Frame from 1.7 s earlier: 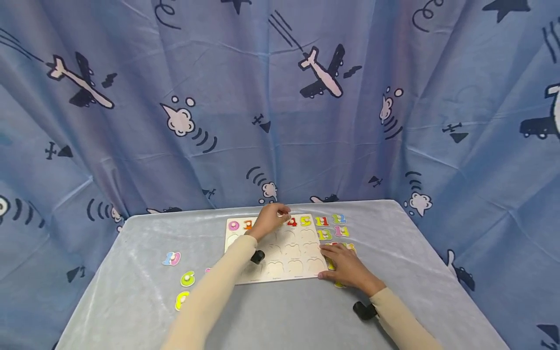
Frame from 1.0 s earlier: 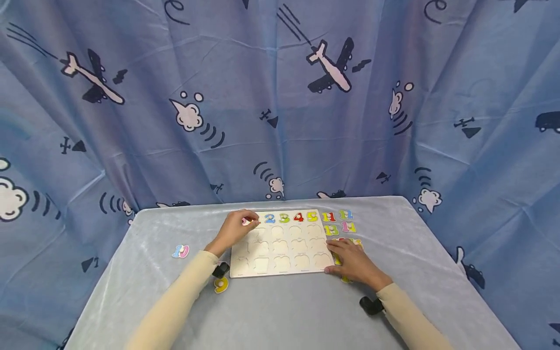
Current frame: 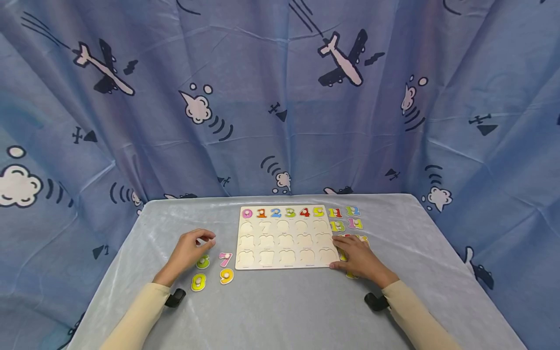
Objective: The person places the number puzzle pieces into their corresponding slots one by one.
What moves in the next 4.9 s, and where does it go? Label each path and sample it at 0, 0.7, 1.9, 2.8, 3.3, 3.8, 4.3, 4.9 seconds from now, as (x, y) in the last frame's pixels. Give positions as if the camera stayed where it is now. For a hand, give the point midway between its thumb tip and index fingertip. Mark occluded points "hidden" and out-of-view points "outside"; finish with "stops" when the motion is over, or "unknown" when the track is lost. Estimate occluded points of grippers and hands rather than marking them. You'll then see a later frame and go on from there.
green number 6 puzzle piece: (203, 262) (204, 261) (218, 245) (242, 228) (246, 227) stops
left hand: (225, 239) (212, 261) (228, 245) (250, 226) stops

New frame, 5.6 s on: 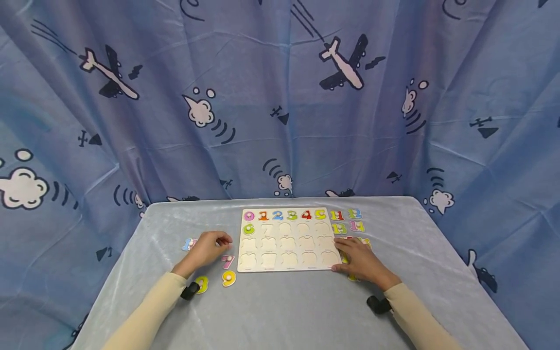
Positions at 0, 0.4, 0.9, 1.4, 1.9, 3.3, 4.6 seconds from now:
pink number 7 puzzle piece: (227, 262) (227, 262) (229, 261) (230, 251) (244, 235) (267, 228) (267, 228)
left hand: (241, 245) (239, 256) (239, 258) (241, 249) (255, 233) (278, 226) (253, 225)

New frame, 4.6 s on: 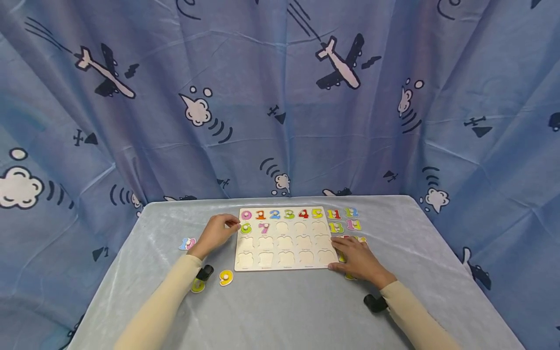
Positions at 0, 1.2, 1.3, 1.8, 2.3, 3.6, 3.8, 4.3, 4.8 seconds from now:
yellow number 8 puzzle piece: (199, 285) (199, 285) (199, 285) (199, 284) (203, 273) (252, 233) (261, 227) (273, 225) (280, 226)
left hand: (251, 224) (215, 265) (213, 270) (209, 282) (214, 272) (262, 233) (269, 228) (283, 224) (289, 224)

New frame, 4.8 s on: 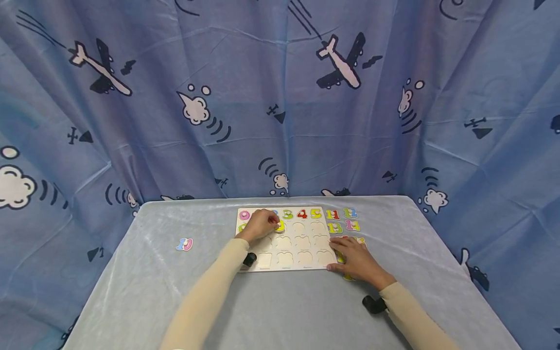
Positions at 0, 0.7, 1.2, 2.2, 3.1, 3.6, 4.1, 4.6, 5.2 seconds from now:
orange number 9 puzzle piece: (224, 279) (224, 279) (224, 279) (224, 279) (224, 279) (225, 279) (226, 265) (242, 246) (272, 233)
left hand: (288, 224) (290, 226) (287, 222) (250, 237) (233, 272) (234, 278) (236, 266) (253, 247) (282, 234)

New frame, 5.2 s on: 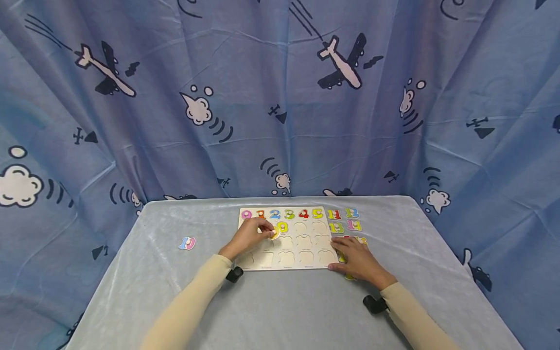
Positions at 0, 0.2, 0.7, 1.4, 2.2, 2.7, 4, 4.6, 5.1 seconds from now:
orange number 9 puzzle piece: (273, 232) (283, 229) (296, 225) (301, 227) stops
left hand: (283, 233) (291, 230) (306, 225) (310, 226) (310, 227) (301, 220) (225, 227) (200, 235) (199, 241)

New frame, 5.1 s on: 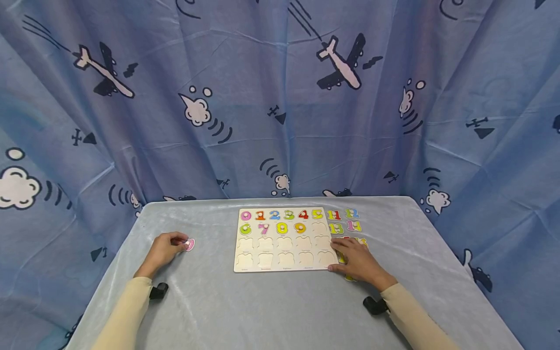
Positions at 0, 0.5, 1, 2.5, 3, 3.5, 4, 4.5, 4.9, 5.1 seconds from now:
blue and pink number 10 puzzle piece: (187, 244) (188, 245) (204, 234) (291, 225) (309, 225) (319, 226) stops
left hand: (198, 242) (198, 242) (214, 233) (301, 224) (320, 225) (329, 225) (330, 226) (324, 225) (308, 223) (291, 226)

